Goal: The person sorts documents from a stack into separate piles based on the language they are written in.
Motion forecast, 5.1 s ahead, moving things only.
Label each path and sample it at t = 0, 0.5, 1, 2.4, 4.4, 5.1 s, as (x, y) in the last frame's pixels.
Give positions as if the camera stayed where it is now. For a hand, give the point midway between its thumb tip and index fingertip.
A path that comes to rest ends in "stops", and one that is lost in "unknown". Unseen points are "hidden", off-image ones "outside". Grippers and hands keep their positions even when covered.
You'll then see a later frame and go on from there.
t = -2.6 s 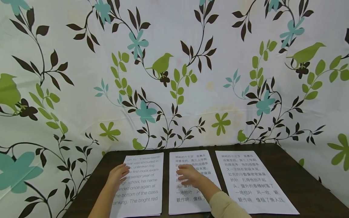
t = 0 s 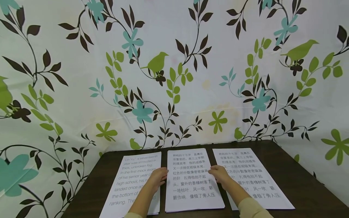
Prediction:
white sheet with Chinese text: (191, 176) (192, 176) (192, 176) (194, 174) (242, 159) (249, 165)
left hand: (165, 173) (166, 172) (166, 173) (169, 181) (219, 165) (229, 169)
right hand: (210, 173) (210, 173) (212, 172) (216, 175) (274, 164) (278, 167)

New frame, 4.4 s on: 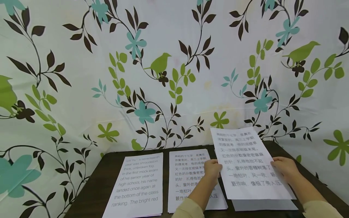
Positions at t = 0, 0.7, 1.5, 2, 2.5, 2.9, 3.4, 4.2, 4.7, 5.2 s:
white sheet with Chinese text: (245, 160) (251, 166) (252, 173) (251, 175) stops
left hand: (222, 166) (232, 170) (231, 180) (229, 182) (225, 180) (217, 176) (206, 172) (189, 170) (176, 171) (166, 173)
right hand: (276, 164) (281, 168) (278, 176) (278, 177) (281, 175) (281, 169) (277, 164) (251, 161) (237, 165) (223, 169)

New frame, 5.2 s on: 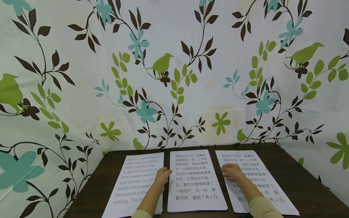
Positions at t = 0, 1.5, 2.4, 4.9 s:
white sheet with Chinese text: (194, 177) (194, 177) (194, 177) (247, 165)
left hand: (167, 173) (167, 173) (170, 179) (217, 162)
right hand: (224, 170) (216, 170) (217, 178) (274, 167)

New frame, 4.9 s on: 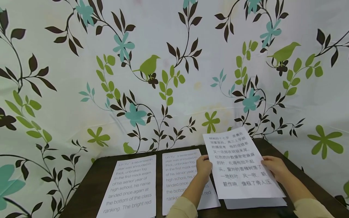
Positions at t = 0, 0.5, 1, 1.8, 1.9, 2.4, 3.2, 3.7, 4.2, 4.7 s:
white sheet with Chinese text: (238, 162) (242, 169) (244, 172) (241, 172) stops
left hand: (209, 161) (217, 164) (221, 172) (219, 175) (219, 175) (217, 175) (209, 170) (197, 166) (183, 163) (165, 168)

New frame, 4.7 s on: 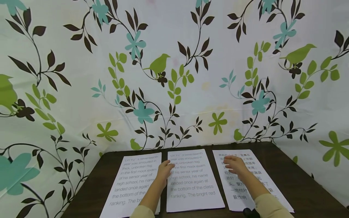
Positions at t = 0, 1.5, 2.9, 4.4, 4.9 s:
white sheet with English text: (191, 177) (191, 176) (187, 171) (153, 165) (141, 167)
left hand: (170, 166) (166, 173) (162, 175) (125, 168) (113, 170)
right hand: (225, 162) (211, 172) (210, 175) (174, 169) (163, 173)

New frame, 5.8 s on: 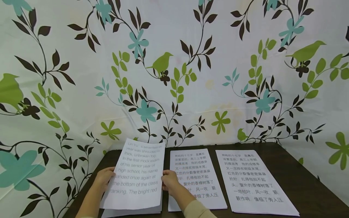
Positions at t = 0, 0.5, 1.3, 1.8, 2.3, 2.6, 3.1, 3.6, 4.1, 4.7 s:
white sheet with English text: (138, 173) (137, 179) stops
left hand: (111, 175) (111, 180) (109, 179) (110, 177) (123, 171) (132, 170) (145, 170) (159, 172) (165, 175) (166, 175)
right hand: (158, 179) (156, 185) (158, 187) (162, 183) (175, 176) (183, 174) (194, 172) (208, 171) (213, 174) (212, 173)

